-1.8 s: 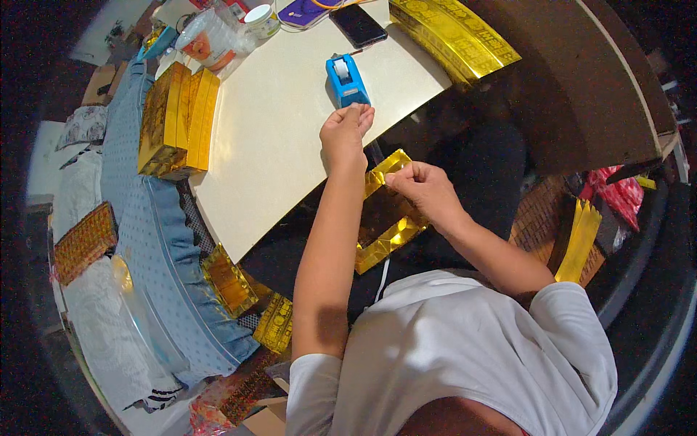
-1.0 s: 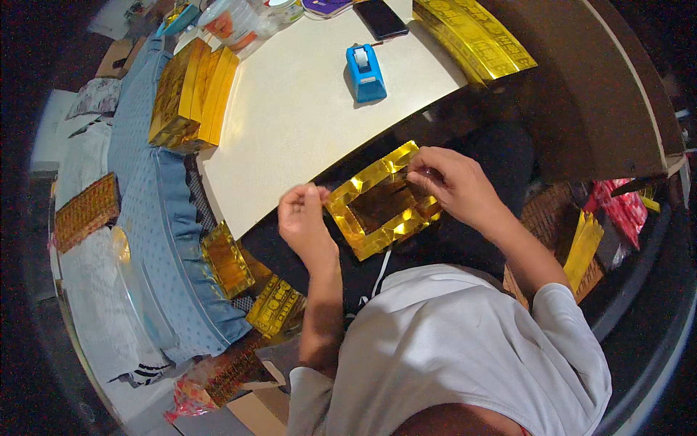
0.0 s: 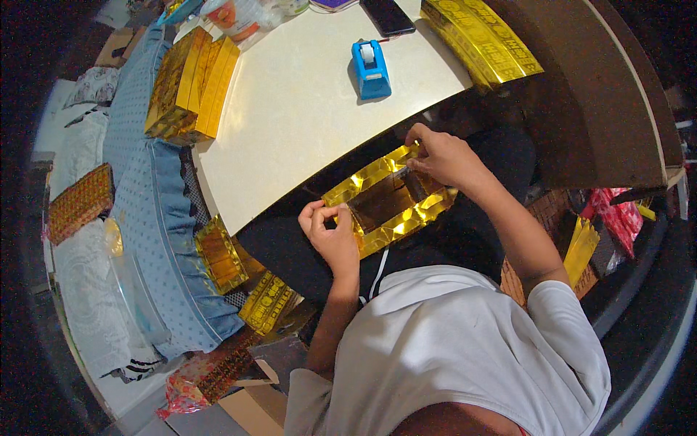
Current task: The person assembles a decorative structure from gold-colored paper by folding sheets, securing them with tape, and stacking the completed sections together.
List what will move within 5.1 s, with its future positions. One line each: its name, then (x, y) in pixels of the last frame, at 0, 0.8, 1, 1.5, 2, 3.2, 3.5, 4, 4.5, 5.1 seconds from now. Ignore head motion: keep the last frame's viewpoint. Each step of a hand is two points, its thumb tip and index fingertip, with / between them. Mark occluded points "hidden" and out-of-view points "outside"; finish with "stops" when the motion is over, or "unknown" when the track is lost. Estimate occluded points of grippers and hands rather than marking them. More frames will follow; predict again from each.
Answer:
gold foil rectangular base: (387, 201) (388, 198) (389, 198) (401, 202) (401, 202) (401, 202) (401, 202) (401, 202) (385, 199) (384, 198)
strip of clear tape: hidden hidden hidden hidden hidden (394, 132) (390, 128) (364, 181) (393, 209) (394, 214)
left hand: (342, 206)/(339, 215) (342, 207)/(325, 208) (337, 209)/(322, 204) (352, 95)/(362, 93) (355, 82)/(375, 88) (380, 87)/(377, 89) (356, 86)/(350, 86) (302, 174)/(298, 173) (354, 230)/(352, 236) (357, 232)/(352, 239)
right hand: (411, 162)/(415, 143) (414, 160)/(417, 137) (421, 154)/(422, 140) (372, 77)/(379, 75) (386, 119)/(394, 130) (402, 153)/(407, 162) (416, 156)/(419, 158) (415, 186)/(422, 177) (431, 183)/(420, 149) (428, 187)/(418, 161)

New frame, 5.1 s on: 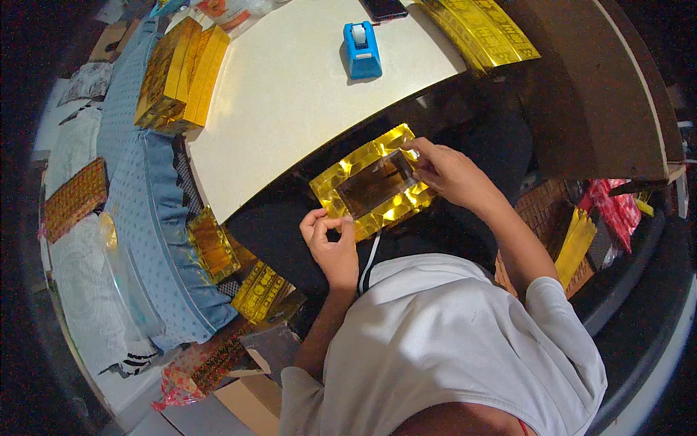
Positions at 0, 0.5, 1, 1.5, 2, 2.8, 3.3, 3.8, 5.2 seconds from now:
gold foil rectangular base: (374, 183) (373, 183) (374, 183) (375, 183) (377, 184) (380, 185) (370, 188) (370, 188) (413, 200)
tall gold paper box section: (167, 74) (167, 74) (167, 74) (167, 74) (167, 72) (168, 70) (186, 89) (169, 77) (318, 155)
left hand: (346, 218)/(341, 226) (350, 218)/(342, 224) (351, 220)/(341, 223) (347, 220)/(330, 217) (327, 217)/(316, 209) (199, 99)/(163, 89) (171, 108)/(171, 118) (185, 131)/(166, 125) (349, 213)/(331, 195)
right hand: (419, 173)/(409, 146) (421, 177)/(406, 154) (420, 178)/(410, 155) (420, 175)/(417, 142) (429, 169)/(424, 141) (444, 158)/(442, 151) (434, 134)/(428, 124) (269, 111)/(277, 55) (411, 191)/(392, 127)

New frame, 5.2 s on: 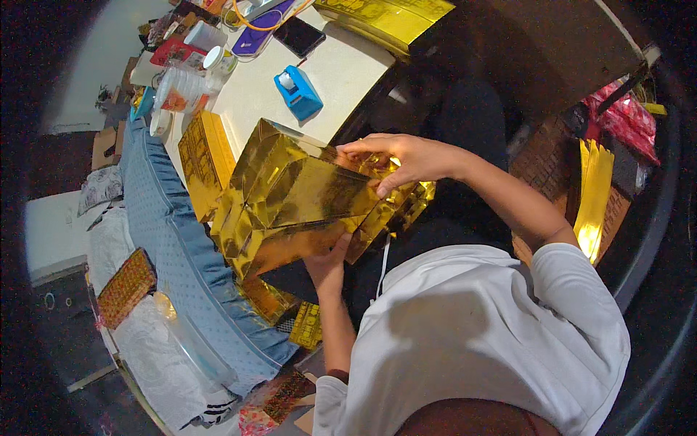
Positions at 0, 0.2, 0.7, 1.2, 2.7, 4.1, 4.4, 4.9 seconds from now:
gold foil rectangular base: (390, 205) (391, 206) (395, 203) (391, 198) (377, 174) (361, 231) (342, 235) (346, 227)
tall gold paper box section: (292, 199) (295, 205) (295, 204) (289, 204) (288, 232) (362, 145) (374, 116) (342, 146)
left hand: (347, 234)/(327, 224) (348, 236)/(332, 228) (349, 237)/(337, 228) (349, 238)/(339, 231) (356, 253)/(341, 246) (232, 276)/(199, 261) (214, 286)/(182, 260) (299, 248)/(291, 215)
right hand: (381, 199)/(343, 150) (383, 197)/(344, 151) (391, 192)/(351, 152) (399, 185)/(356, 145) (395, 195)/(355, 141) (408, 182)/(400, 167) (408, 178)/(408, 171) (400, 170)/(379, 146)

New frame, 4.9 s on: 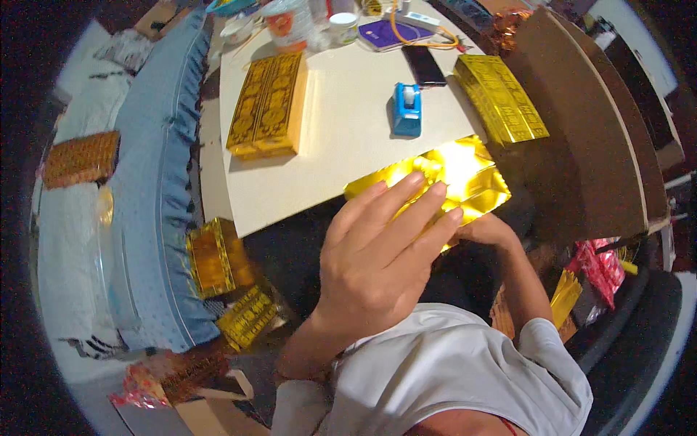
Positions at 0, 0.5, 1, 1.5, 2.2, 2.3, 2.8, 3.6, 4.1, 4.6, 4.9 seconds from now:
gold foil rectangular base: (403, 250) (432, 243) (467, 234) (467, 234) (467, 234) (467, 234) (467, 234) (467, 234) (439, 247) (433, 247) (431, 252)
tall gold paper box section: (452, 183) (434, 188) (432, 194) (430, 190) (430, 188) (432, 188) (436, 186) (446, 187) (446, 187) (446, 186) (450, 183)
blue tape dispenser: (406, 110) (406, 110) (418, 113) (419, 112) (431, 108) stops
left hand: (423, 245)/(449, 214) (418, 246)/(440, 220) (415, 250)/(433, 226) (416, 249)/(437, 224) (406, 246)/(427, 221) (412, 243)/(432, 220) (411, 241)/(428, 211) (415, 237)/(440, 207) unknown
right hand: (446, 226)/(438, 197) (395, 133)/(430, 103) (417, 131)/(434, 114) (423, 107)/(415, 122) (423, 132)/(417, 145) (422, 133)/(417, 145) (417, 135)/(420, 142) (442, 251)/(439, 253) (434, 243)/(433, 247) (432, 239)/(436, 245) (434, 237)/(436, 245)

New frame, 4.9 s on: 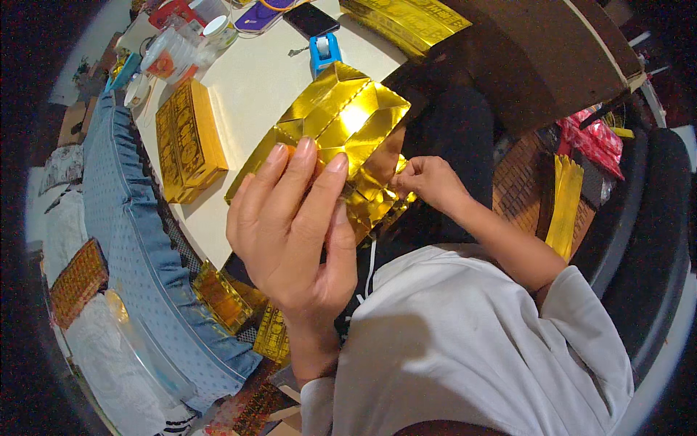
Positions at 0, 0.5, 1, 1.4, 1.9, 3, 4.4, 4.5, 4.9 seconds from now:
gold foil rectangular base: (378, 204) (384, 205) (387, 203) (391, 199) (388, 201) (391, 178) stops
tall gold paper box section: (332, 131) (328, 135) (326, 134) (325, 133) (331, 129) (328, 146) (324, 143) stops
blue tape dispenser: (325, 53) (325, 53) (325, 53) (325, 53) (325, 53) (327, 57) (340, 49) stops
left hand: (331, 201)/(337, 159) (336, 205)/(341, 159) (338, 204)/(343, 159) (340, 200)/(346, 158) (345, 199)/(348, 159) (330, 214)/(339, 186) (324, 222)/(329, 183) (328, 216)/(331, 182) (330, 210)/(328, 178)
right hand: (395, 179)/(404, 185) (398, 184)/(404, 188) (400, 183)/(410, 186) (397, 181)/(414, 186) (397, 185)/(417, 194) (335, 76)/(333, 62) (339, 74)/(336, 85) (340, 74)/(336, 85) (344, 77)/(346, 86)

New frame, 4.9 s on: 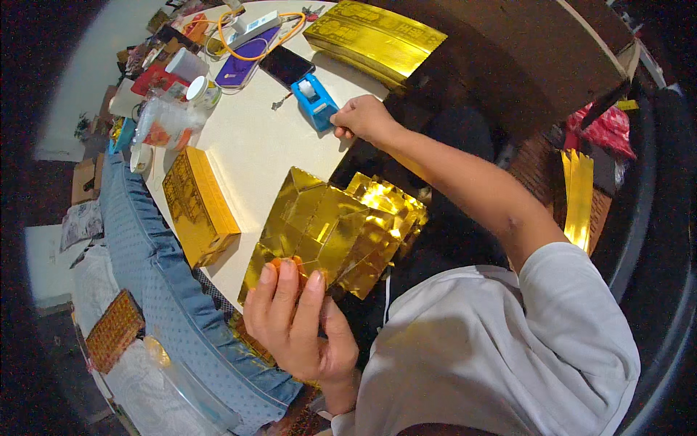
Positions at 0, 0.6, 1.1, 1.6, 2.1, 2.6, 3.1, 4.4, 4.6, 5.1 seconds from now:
gold foil rectangular base: (382, 229) (382, 229) (382, 229) (382, 229) (382, 229) (396, 220) (391, 223) (387, 231) stops
tall gold paper box section: (307, 231) (315, 226) (319, 228) (317, 228) (315, 225) (325, 226) stops
left hand: (324, 293)/(315, 272) (316, 296)/(306, 271) (313, 295)/(305, 270) (314, 294)/(305, 269) (310, 292)/(300, 265) (306, 301)/(294, 284) (301, 304)/(286, 290) (312, 304)/(296, 283) stops
right hand: (331, 119)/(335, 128) (331, 123)/(340, 128) (331, 124)/(342, 126) (326, 120)/(345, 134) (339, 126)/(351, 116) (385, 191)/(392, 190) (382, 207)/(387, 201) (384, 209)/(386, 192) (385, 206)/(387, 191) (386, 207)/(384, 183)

